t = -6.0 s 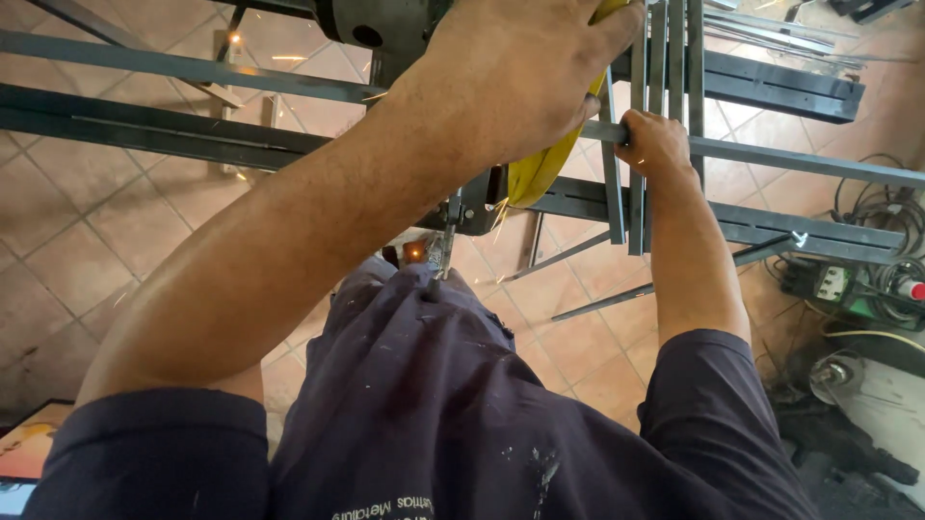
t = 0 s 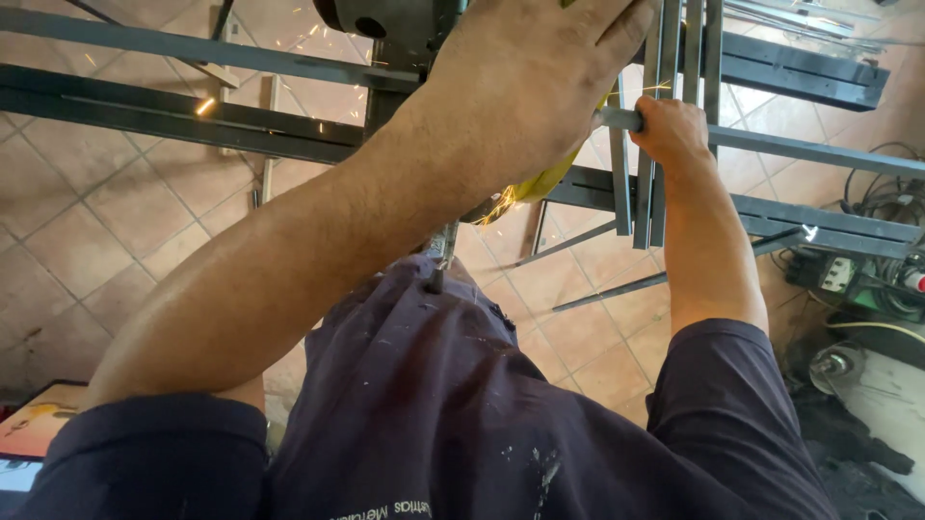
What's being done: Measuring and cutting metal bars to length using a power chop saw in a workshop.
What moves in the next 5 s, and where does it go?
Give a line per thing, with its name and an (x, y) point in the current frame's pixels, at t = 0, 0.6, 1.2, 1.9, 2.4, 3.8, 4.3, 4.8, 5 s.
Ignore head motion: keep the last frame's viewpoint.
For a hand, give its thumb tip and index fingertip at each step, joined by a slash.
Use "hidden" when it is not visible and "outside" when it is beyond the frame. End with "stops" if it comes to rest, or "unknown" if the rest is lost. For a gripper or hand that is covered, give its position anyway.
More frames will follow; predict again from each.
chop saw with yellow guard: (470, 43) (470, 44) (469, 47) (463, 39) (468, 50) (550, 27) (515, 29) (480, 31) outside
shorter steel angle bar: (781, 146) (782, 145) (781, 145) (781, 152) (785, 156) hidden outside (544, 416) (541, 397)
left hand: (596, 69)/outside (593, 78)/outside (591, 79)/outside (586, 79)/outside (572, 126)/(633, 41) (550, 171)/(560, 149) unknown

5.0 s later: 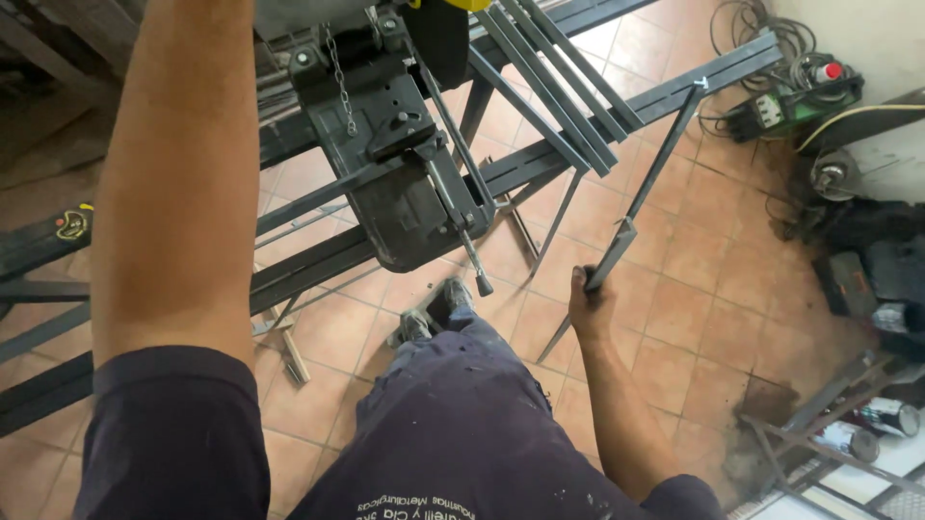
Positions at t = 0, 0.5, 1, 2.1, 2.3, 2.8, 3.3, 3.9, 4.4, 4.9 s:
chop saw with yellow guard: (390, 51) (404, 64) (404, 64) (404, 64) (404, 64) (404, 64) (404, 64) (404, 64) outside (345, 160)
shorter steel angle bar: (594, 282) (597, 266) (556, 293) (237, 390) (179, 423) (145, 409) (158, 395) (84, 443) stops
left hand: (414, 72)/(397, 42) (471, 157)/(453, 124) (510, 362)/(513, 346) (303, 439)/(275, 439) (200, 461)/(175, 468) (161, 430)/(141, 430) (174, 410)/(178, 410) (262, 403)/(271, 386) outside (266, 100)/(240, 58)
right hand: (582, 267)/(580, 275) (585, 259)/(578, 274) (545, 285)/(545, 285) (239, 512)/(230, 504) outside/(180, 499) (310, 440)/(311, 431) (295, 418)/(294, 408) (255, 371)/(251, 360) (323, 340)/(324, 332) (346, 326)/(346, 316)

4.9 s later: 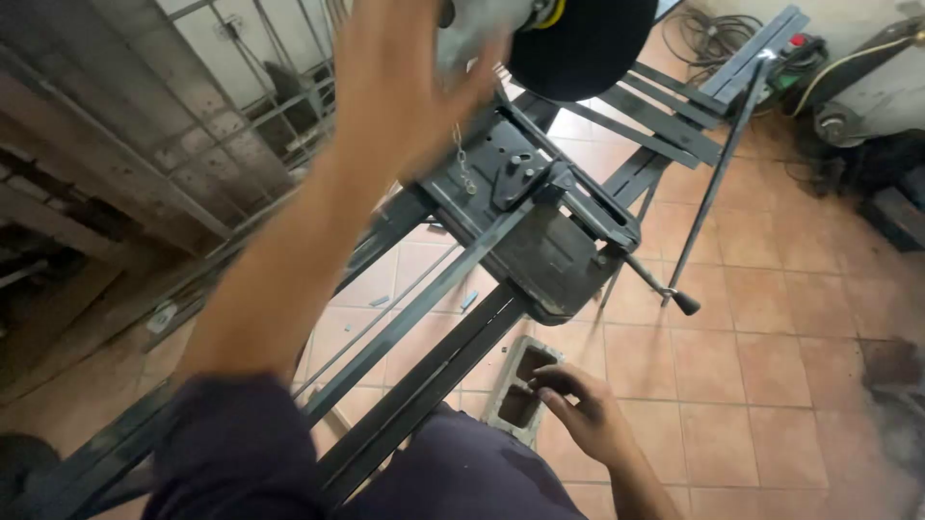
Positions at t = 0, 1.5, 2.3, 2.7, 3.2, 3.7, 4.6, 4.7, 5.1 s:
long steel angle bar: (390, 332) (390, 332) (350, 395) (334, 402) (353, 390) (363, 342) (343, 372) (339, 376) (336, 375)
saw vise crank handle: (676, 299) (649, 268) (642, 276) (662, 301) (647, 280) (639, 282) (659, 293) (653, 289) (667, 305)
left hand: (501, 105)/(479, 58) (608, 283)/(602, 252) (437, 299)/(409, 311) (433, 301)/(406, 304) (440, 308)/(406, 310) (407, 319)/(392, 296) (416, 319)/(401, 302) (420, 321)/(402, 308) (424, 324)/(391, 319)
right hand: (543, 389)/(537, 377) (623, 280)/(640, 283) (619, 287)/(642, 276) (645, 292)/(696, 277) (624, 284)/(624, 271) (635, 279)/(626, 286) (646, 312)/(647, 297) (648, 302)/(649, 290) (629, 346)/(627, 328)

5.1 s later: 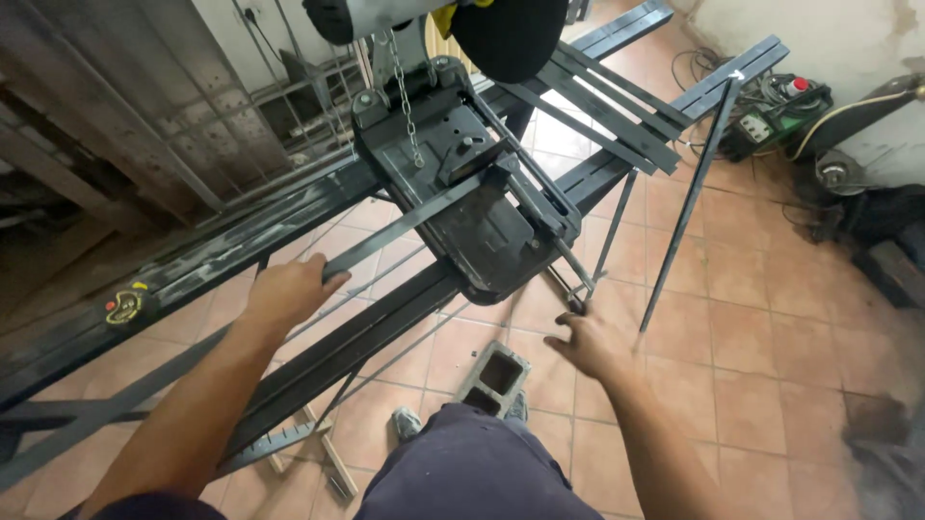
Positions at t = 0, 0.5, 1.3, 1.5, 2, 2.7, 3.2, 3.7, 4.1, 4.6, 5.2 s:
long steel angle bar: (253, 315) (247, 327) (379, 359) (362, 422) (154, 474) (113, 506) (256, 452) stops
left hand: (348, 279)/(321, 273) (322, 315)/(290, 306) (435, 343)/(421, 336) (421, 393)/(410, 395) (251, 408)/(246, 413) (156, 344)/(136, 346) (431, 442)/(430, 423) (615, 519)/(600, 493) outside (808, 515)/(790, 497) outside/(768, 519)
right hand: (557, 334)/(560, 318) (554, 335)/(560, 323) (570, 339)/(569, 319) (503, 323)/(503, 311) (337, 353)/(342, 342) (337, 374)/(334, 353) (448, 411)/(449, 408) (629, 491)/(627, 496) outside (823, 486)/(816, 495) (811, 474)/(807, 478)

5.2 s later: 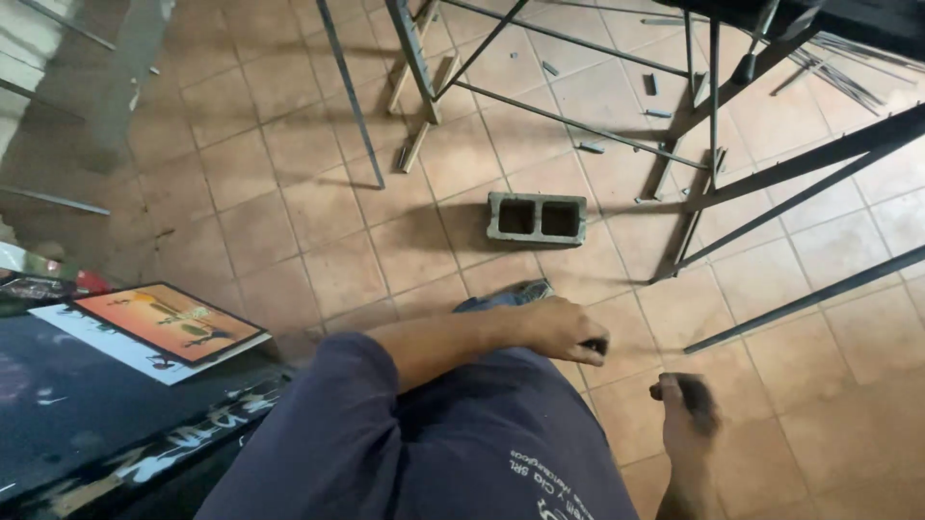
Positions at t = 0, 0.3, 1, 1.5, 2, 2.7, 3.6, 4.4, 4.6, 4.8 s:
thin metal rod: hidden hidden hidden hidden hidden hidden (423, 145) (443, 141) (457, 144) (455, 126)
small metal offcut: (403, 153) (403, 153) (403, 153) (403, 153) (403, 153) (403, 153) (403, 153) (423, 145) (440, 135) (441, 101)
left hand: (600, 362)/(600, 345) (538, 328)/(538, 312) (364, 47)/(369, 47) outside outside outside (409, 160)/(404, 165) (429, 150)/(419, 149) (420, 139)/(431, 151) (423, 118)/(434, 126)
right hand: (671, 374)/(663, 378) (575, 317)/(575, 317) (400, 99)/(404, 98) outside outside outside (418, 147)/(416, 150) (441, 140)/(439, 137) (452, 138)/(452, 139) (446, 121)/(445, 123)

